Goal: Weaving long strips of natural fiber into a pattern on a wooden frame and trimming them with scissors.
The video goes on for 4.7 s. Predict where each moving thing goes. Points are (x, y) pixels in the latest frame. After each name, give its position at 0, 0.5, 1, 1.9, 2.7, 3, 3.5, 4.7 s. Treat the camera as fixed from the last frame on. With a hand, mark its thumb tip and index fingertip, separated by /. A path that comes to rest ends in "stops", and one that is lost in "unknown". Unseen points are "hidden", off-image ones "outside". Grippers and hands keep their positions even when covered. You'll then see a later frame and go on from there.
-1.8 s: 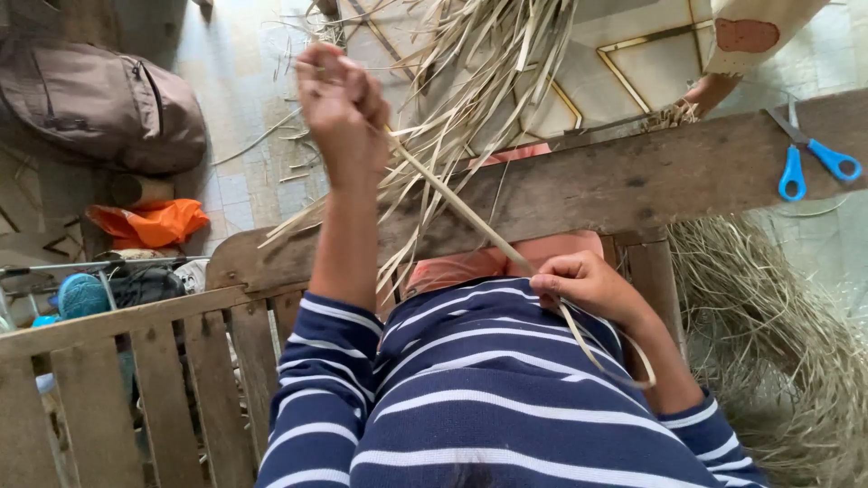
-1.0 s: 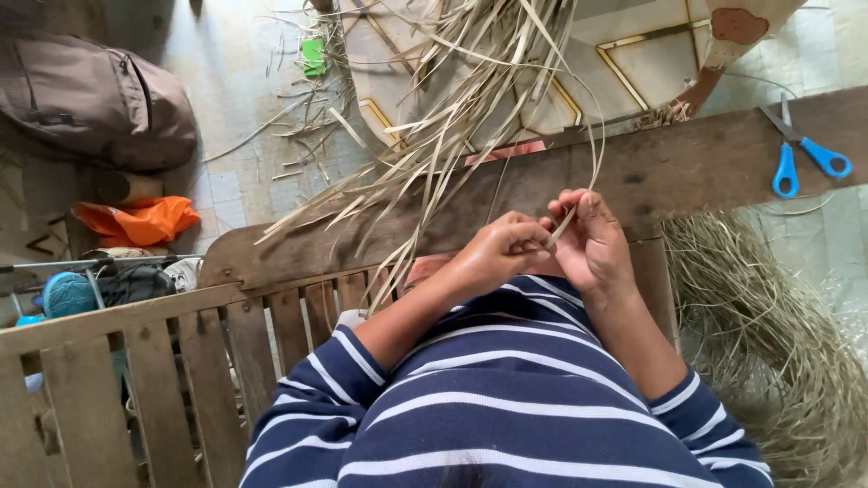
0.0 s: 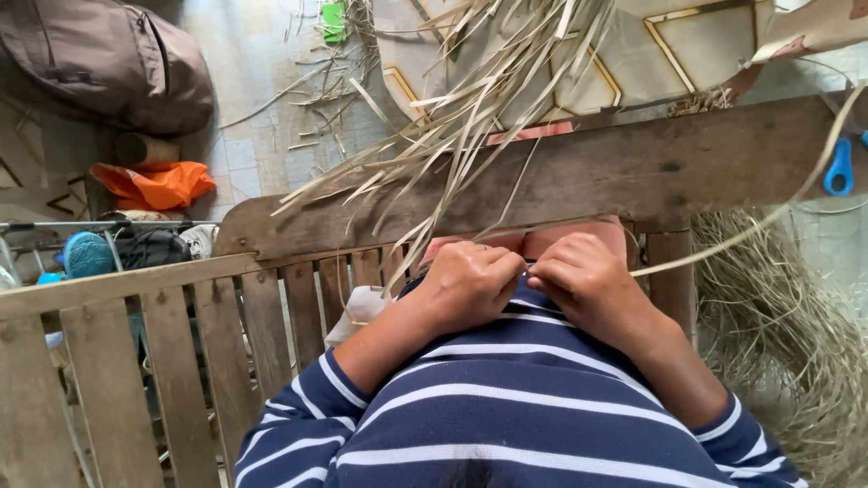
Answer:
long pale fiber strip: (692, 258) (437, 221) (620, 165) (584, 119) (553, 208) (566, 214) (558, 219) (665, 278)
left hand: (516, 272)/(506, 278) (258, 213)/(267, 221) (440, 258)/(463, 246) (403, 316)/(402, 324) (308, 195)/(325, 168) (514, 289)/(532, 243) (522, 246)/(553, 221) (486, 70)/(470, 41)
right hand: (527, 280)/(540, 282) (594, 237)/(595, 244) (619, 191)/(617, 203) (608, 114)/(597, 121) (552, 207)/(547, 211) (551, 221)/(541, 230) (559, 274)/(544, 273) (848, 369)/(822, 376)

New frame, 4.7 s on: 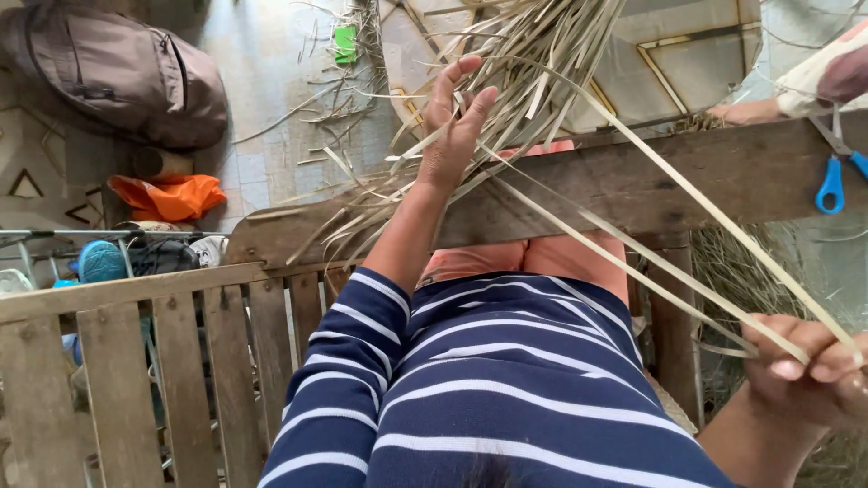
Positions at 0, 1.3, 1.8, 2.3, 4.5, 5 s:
long pale fiber strip: (665, 287) (623, 258) (633, 273) (581, 265) (694, 222) (556, 231)
left hand: (491, 89)/(476, 62) (426, 81)/(440, 68) (450, 132)/(454, 127) (391, 240)/(386, 242) unknown
right hand: (844, 378)/(819, 384) outside unknown

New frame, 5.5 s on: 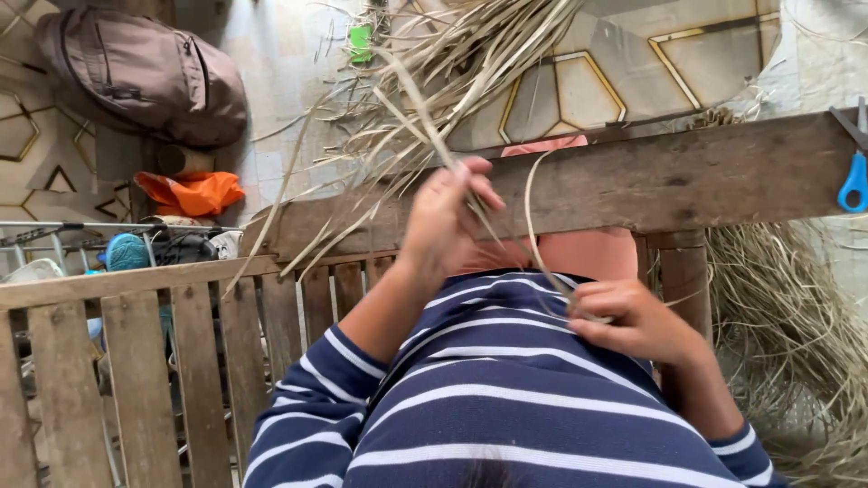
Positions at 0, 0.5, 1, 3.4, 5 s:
long pale fiber strip: (529, 260) (581, 221) (546, 187) (721, 190) (552, 265)
left hand: (460, 165)/(477, 164) (325, 115)/(329, 106) (329, 106)/(333, 99) unknown
right hand: (572, 324)/(591, 338) outside/(860, 340) (799, 324)/(816, 336) (707, 238)/(710, 237) unknown

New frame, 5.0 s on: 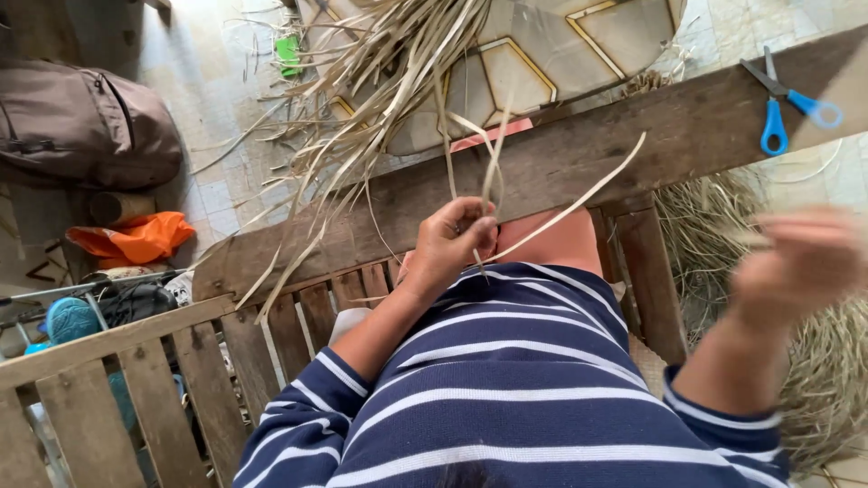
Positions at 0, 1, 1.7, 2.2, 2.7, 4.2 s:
long pale fiber strip: (509, 248) (512, 219) (527, 212) (514, 250) (476, 215) (505, 151)
left hand: (496, 222)/(493, 212) (516, 245)/(511, 241) (513, 263)/(513, 263) (401, 272)/(400, 269) (353, 277)/(340, 295) (513, 143)/(519, 163)

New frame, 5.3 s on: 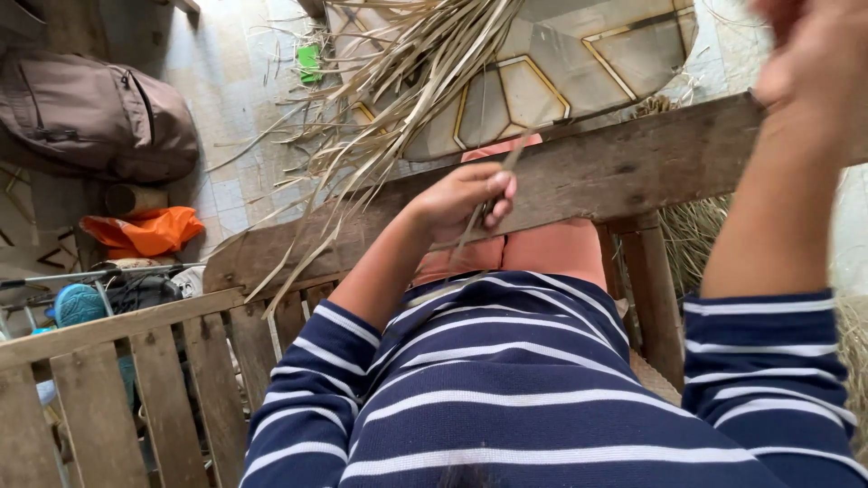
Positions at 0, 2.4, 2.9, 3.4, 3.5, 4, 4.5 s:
long pale fiber strip: (502, 176) (574, 193) (590, 171) (616, 190) (615, 204) (631, 227) (610, 222)
left hand: (510, 181)/(508, 199) (409, 185)/(432, 180) (449, 189)/(459, 185) (427, 210)/(429, 220) (428, 218)/(421, 225) (470, 225)/(462, 237) (460, 222)/(490, 217)

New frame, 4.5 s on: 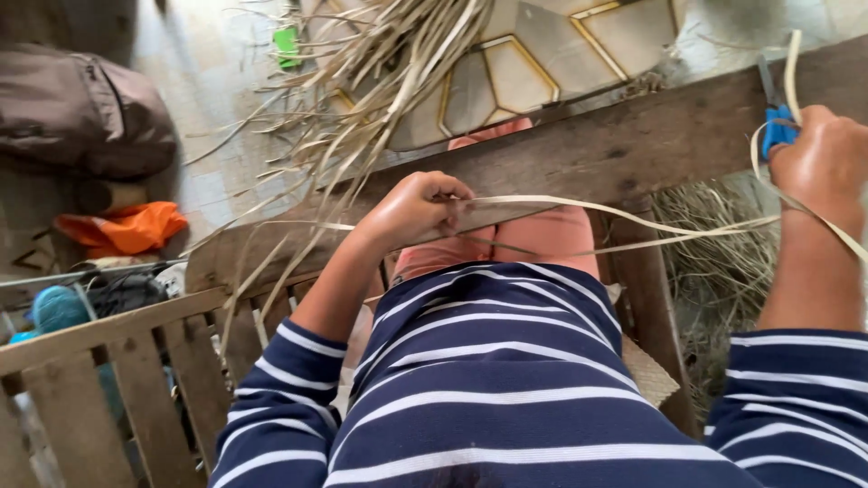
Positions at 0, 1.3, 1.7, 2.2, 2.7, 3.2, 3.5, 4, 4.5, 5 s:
blue-handled scissors: (776, 117) (537, 271) (532, 252) (643, 196) (632, 195) (661, 141) (769, 137) (773, 110) (777, 121) (777, 121)
long pale fiber strip: (597, 207) (511, 195) (518, 194) (650, 172) (649, 182) (680, 157) (787, 149) (712, 270) (608, 216) (611, 164)
left hand: (441, 213)/(471, 207) (500, 203)/(500, 201) (518, 223)/(512, 222) (448, 126)/(451, 125) (473, 61)/(477, 60) (532, 166)/(544, 162) (498, 209)/(503, 207) (510, 221)/(522, 222) (534, 300)/(556, 283) (590, 280)/(559, 177)
right hand: (788, 145)/(799, 132) (561, 316)/(531, 280) (568, 293)/(538, 284) (618, 238)/(627, 197) (615, 219)/(629, 193) (644, 175)/(669, 171) (753, 181)/(769, 179) (759, 127)/(734, 149) (687, 139)/(661, 165) (617, 177)/(588, 211)

